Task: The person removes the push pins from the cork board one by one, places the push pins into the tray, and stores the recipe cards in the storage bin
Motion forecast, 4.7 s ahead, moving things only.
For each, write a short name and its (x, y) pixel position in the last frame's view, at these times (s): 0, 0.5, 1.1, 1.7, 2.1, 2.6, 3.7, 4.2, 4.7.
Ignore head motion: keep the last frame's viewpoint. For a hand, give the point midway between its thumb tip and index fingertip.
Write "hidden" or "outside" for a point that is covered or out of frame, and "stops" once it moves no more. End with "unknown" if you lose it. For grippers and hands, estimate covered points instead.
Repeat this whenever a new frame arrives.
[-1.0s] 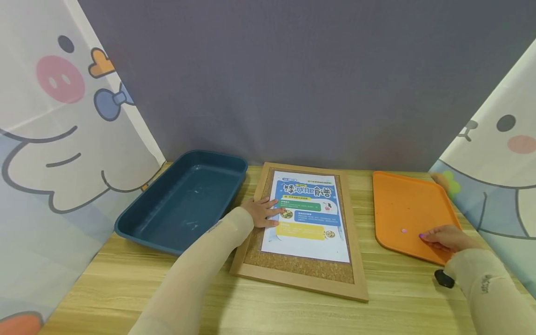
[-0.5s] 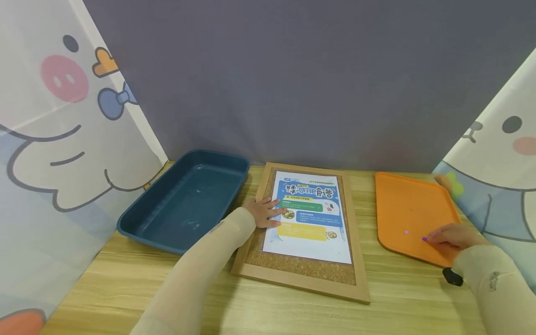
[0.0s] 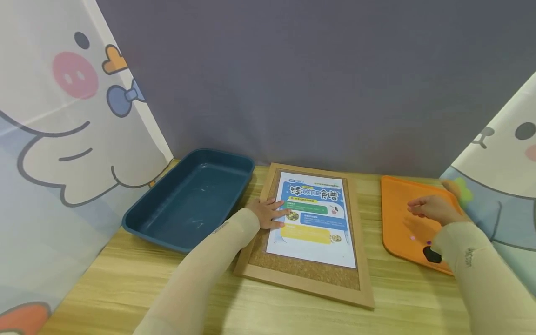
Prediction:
right hand: (416, 210) (383, 187) (362, 182) (351, 188) (347, 190) (341, 187) stops

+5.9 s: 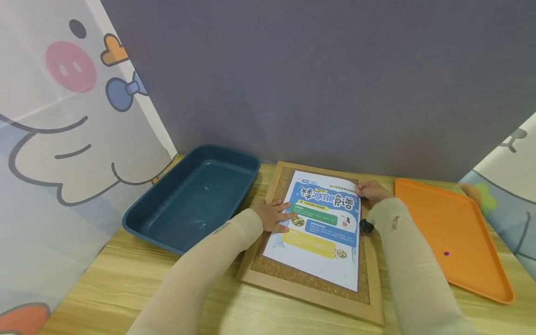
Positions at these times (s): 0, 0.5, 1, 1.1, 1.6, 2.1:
small pale push pin: (357, 187) (358, 189) (357, 193) (357, 193) (358, 189) (367, 193)
right hand: (360, 195) (361, 195) (361, 200) (360, 200) (361, 198) (373, 199)

